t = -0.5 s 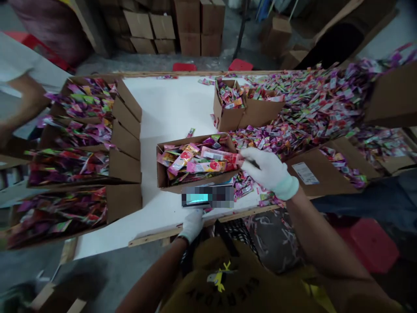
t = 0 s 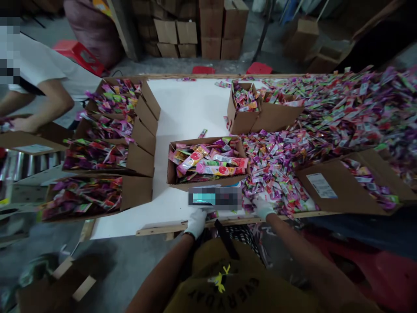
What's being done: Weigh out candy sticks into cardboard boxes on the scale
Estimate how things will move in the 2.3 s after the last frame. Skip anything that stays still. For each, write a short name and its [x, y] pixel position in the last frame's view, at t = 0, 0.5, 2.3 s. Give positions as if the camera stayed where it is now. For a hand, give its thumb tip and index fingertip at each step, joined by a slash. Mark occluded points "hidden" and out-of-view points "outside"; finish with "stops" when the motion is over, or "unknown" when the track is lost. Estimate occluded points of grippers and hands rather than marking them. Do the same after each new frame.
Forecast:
handful of purple candy sticks: hidden [270, 160] [249, 132]
left hand: [202, 216]/[204, 216] [180, 187]/[186, 185] [104, 188]/[115, 193]
right hand: [257, 208]/[252, 203] [263, 166]/[263, 157] [241, 135]/[234, 128]

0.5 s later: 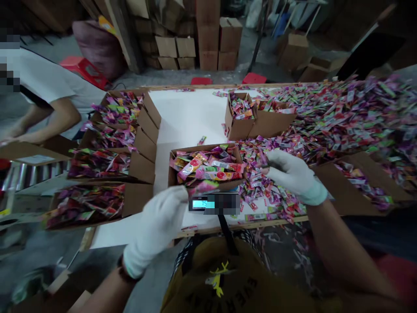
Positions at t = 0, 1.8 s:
handful of purple candy sticks: [264, 165] [243, 140]
left hand: [181, 192]/[187, 190] [108, 195]/[118, 201]
right hand: [258, 170]/[258, 163] [235, 143]/[229, 136]

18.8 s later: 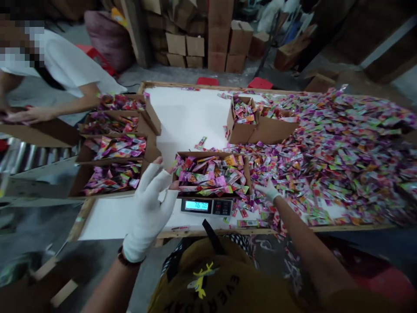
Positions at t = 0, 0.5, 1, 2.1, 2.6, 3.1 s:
small bunch of red-pink candy sticks: hidden [272, 184] [239, 152] [233, 153] hidden hidden
left hand: [174, 183]/[175, 170] [155, 194]/[155, 187] [152, 193]/[153, 184] [178, 192]/[182, 188] [138, 194]/[143, 188] [147, 193]/[151, 189]

